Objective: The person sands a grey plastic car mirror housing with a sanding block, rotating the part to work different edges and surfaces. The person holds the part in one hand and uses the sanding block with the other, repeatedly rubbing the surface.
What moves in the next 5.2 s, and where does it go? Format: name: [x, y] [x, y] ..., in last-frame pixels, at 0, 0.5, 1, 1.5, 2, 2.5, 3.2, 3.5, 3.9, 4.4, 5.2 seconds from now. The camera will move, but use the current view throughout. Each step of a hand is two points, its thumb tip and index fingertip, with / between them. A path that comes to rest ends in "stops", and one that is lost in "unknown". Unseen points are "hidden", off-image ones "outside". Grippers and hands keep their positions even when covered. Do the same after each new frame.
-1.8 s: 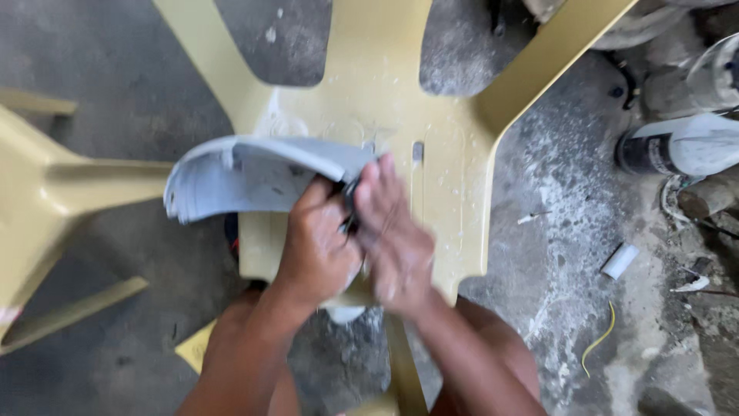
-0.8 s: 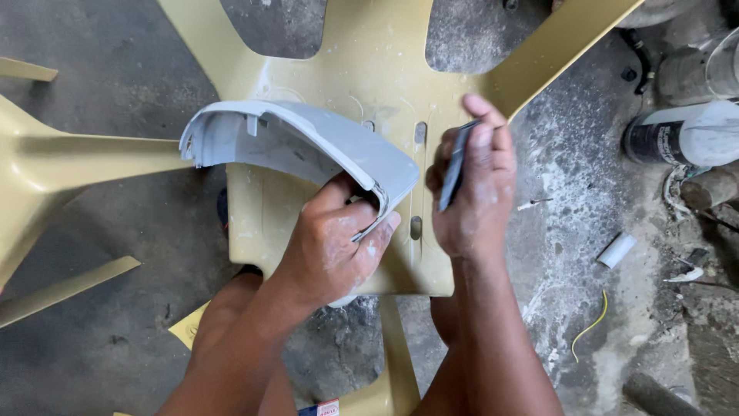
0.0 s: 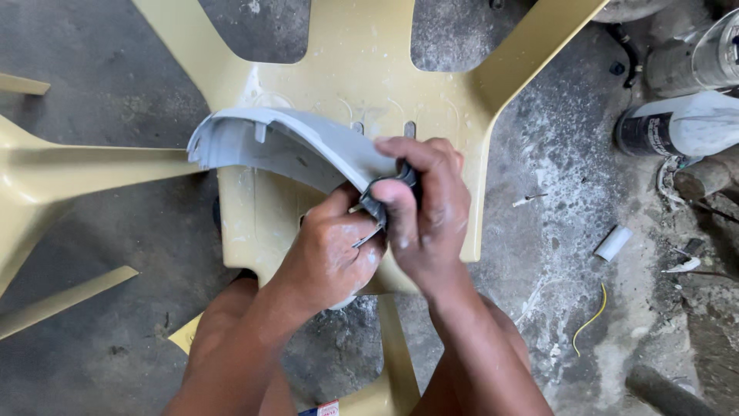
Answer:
grey plastic car mirror housing: [294, 154] [323, 170] [341, 182] [366, 198] [368, 202] [370, 204] [366, 206] [367, 202] stops
black sandpaper sanding block: [390, 191] [464, 109] [466, 111] [464, 123] [484, 123] [477, 124] [524, 237] [499, 255] [505, 254] stops
left hand: [380, 237]/[381, 228] [367, 233]/[369, 202] [366, 245]/[368, 212] [379, 270]/[387, 237] [381, 284]/[398, 255] [384, 288]/[398, 263] [390, 287]/[393, 257] [415, 304]/[415, 279] [423, 299]/[424, 278] [425, 300]/[433, 280] [427, 295]/[438, 275]
right hand: [385, 168]/[403, 137] [491, 113]/[480, 104] [476, 128]/[494, 100] [479, 120]/[488, 95] [496, 112]/[500, 95] [491, 114]/[492, 93] [517, 245]/[514, 209] [434, 288]/[457, 263] [439, 282]/[465, 258] stops

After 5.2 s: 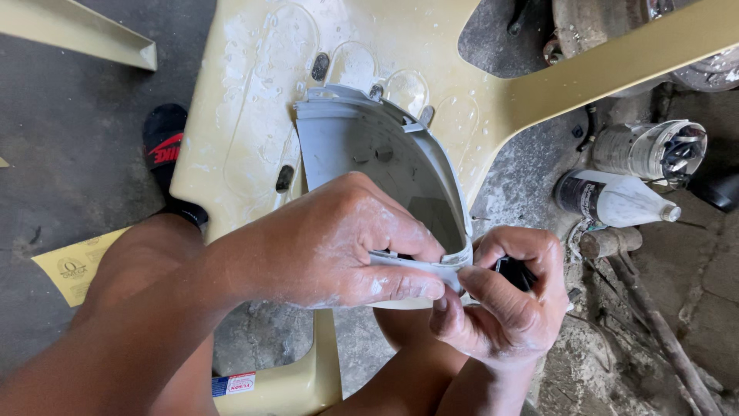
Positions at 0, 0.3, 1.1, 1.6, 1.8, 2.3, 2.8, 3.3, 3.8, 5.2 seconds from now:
grey plastic car mirror housing: [389, 183] [389, 185] [386, 183] [390, 165] [368, 170] [335, 125] [302, 105] [294, 103] [290, 103] [262, 72]
black sandpaper sanding block: [513, 274] [517, 274] [516, 263] [483, 239] [483, 237] [432, 235] [437, 245] [434, 250] [434, 250] hidden
left hand: [430, 296]/[441, 278] [433, 295]/[446, 277] [434, 290]/[443, 273] [373, 249]/[407, 181] [387, 249]/[390, 188] [357, 223]/[383, 206] [372, 252]/[378, 238] [364, 257]/[376, 234] [368, 256]/[381, 220] [393, 181]/[405, 162]
right hand: [434, 282]/[468, 267] [437, 284]/[467, 267] [440, 279]/[476, 260] [430, 240]/[471, 196] [430, 238]/[463, 207] [411, 235]/[437, 217] [420, 246]/[446, 227] [417, 247]/[441, 232] [414, 248]/[440, 232] [462, 171]/[457, 96]

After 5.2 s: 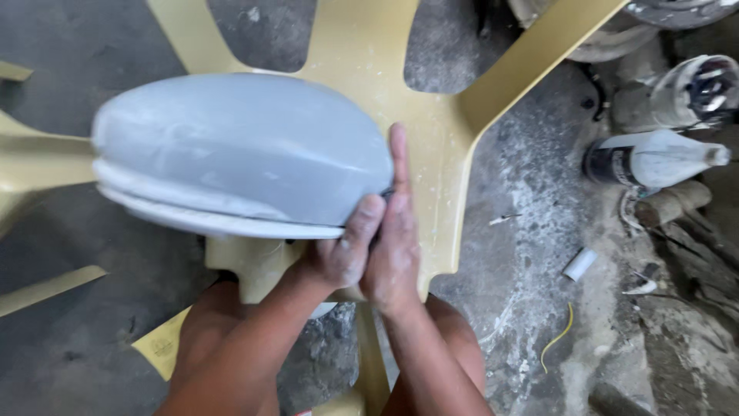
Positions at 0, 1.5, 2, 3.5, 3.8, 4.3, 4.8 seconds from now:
grey plastic car mirror housing: [242, 153] [239, 154] [253, 145] [247, 158] [254, 160] [264, 167] [242, 157]
black sandpaper sanding block: hidden [369, 176] [376, 153] [319, 185] [336, 162] [356, 140] [376, 160]
left hand: [373, 207]/[386, 187] [363, 165]/[379, 151] [370, 176]/[388, 169] [294, 185]/[328, 159] [309, 183]/[341, 156] [318, 178]/[345, 153] [293, 178]/[309, 154]
right hand: [414, 184]/[404, 120] [389, 175]/[378, 123] [387, 169]/[387, 121] [336, 205]/[335, 161] [345, 185]/[344, 138] [356, 181]/[353, 132] [378, 184]/[372, 140]

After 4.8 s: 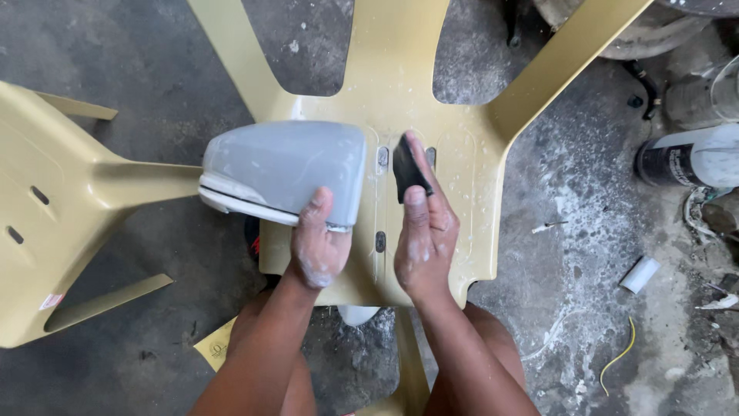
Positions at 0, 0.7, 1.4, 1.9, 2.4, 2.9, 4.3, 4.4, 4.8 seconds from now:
grey plastic car mirror housing: [286, 173] [326, 165] [295, 168] [297, 168] [266, 162] [272, 166] [305, 204] [323, 207] [375, 221]
black sandpaper sanding block: [409, 170] [418, 173] [381, 185] [407, 153] [371, 216] [385, 156] [400, 322] [381, 352] hidden
left hand: [332, 191]/[346, 168] [405, 174]/[423, 174] [349, 183]/[371, 162] [379, 181]/[401, 183] [313, 168]/[336, 159] [357, 194]/[379, 172] [226, 223]/[296, 187] [228, 212]/[302, 182] [278, 202]/[349, 186]
right hand: [411, 192]/[405, 151] [429, 184]/[424, 144] [397, 194]/[395, 148] [412, 192]/[400, 150] [407, 220]/[379, 184] [389, 192]/[381, 141] [367, 312]/[363, 303] [357, 357]/[355, 343] [324, 242]/[338, 234]

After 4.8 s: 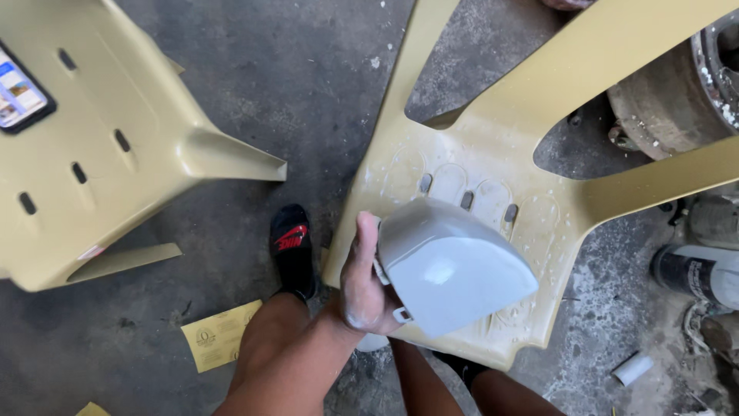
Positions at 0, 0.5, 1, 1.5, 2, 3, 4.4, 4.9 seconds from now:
grey plastic car mirror housing: [450, 266] [471, 267] [484, 228] [458, 239] [435, 240] [464, 253] [469, 261] [464, 255]
black sandpaper sanding block: hidden hidden hidden [436, 375] [514, 298] [548, 322] [555, 327] [555, 330]
left hand: [359, 219]/[430, 224] [441, 320]/[460, 248] [457, 255]/[480, 226] [475, 294]/[481, 263] [447, 278]/[438, 255] [480, 300]/[474, 273] [482, 304]/[479, 268] [479, 304]/[472, 276]
right hand: [360, 262]/[372, 257] [359, 259]/[367, 254] [360, 303]/[356, 275] [419, 371]/[415, 359] [507, 283]/[519, 273] [523, 313]/[541, 303] [543, 315]/[563, 302] [517, 319]/[537, 311]

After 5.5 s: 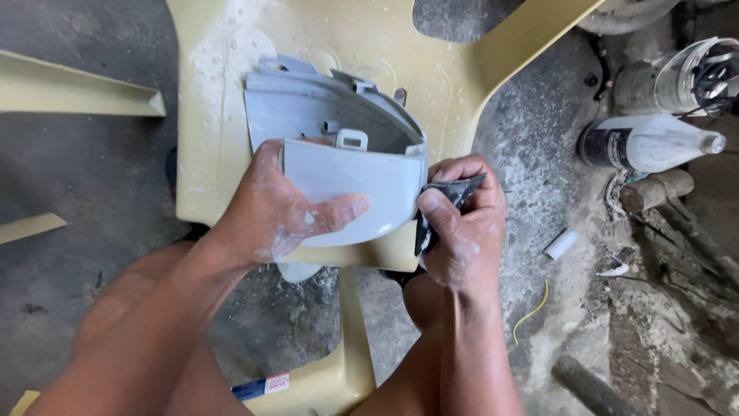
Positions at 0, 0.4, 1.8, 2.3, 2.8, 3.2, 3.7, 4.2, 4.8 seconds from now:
grey plastic car mirror housing: [336, 154] [336, 152] [357, 210] [324, 215] [317, 174] [320, 167] [317, 154] [324, 144] [332, 134]
black sandpaper sanding block: [446, 208] [440, 215] [471, 194] [434, 217] [448, 182] [441, 179] [427, 190] [408, 197] [514, 143]
left hand: [355, 206]/[352, 173] [352, 207]/[340, 169] [294, 264]/[385, 222] [416, 311]/[405, 266] [377, 258]/[379, 238] [381, 260]/[374, 236] [392, 258]/[368, 248] [391, 251]/[357, 244] [345, 209]/[355, 192]
right hand: [426, 200]/[447, 185] [410, 212]/[433, 191] [485, 173]/[479, 163] [411, 211]/[456, 183] [432, 168]/[445, 163] [434, 157]/[450, 152] [421, 163]/[436, 162] [409, 167]/[429, 163] [546, 116]/[540, 108]

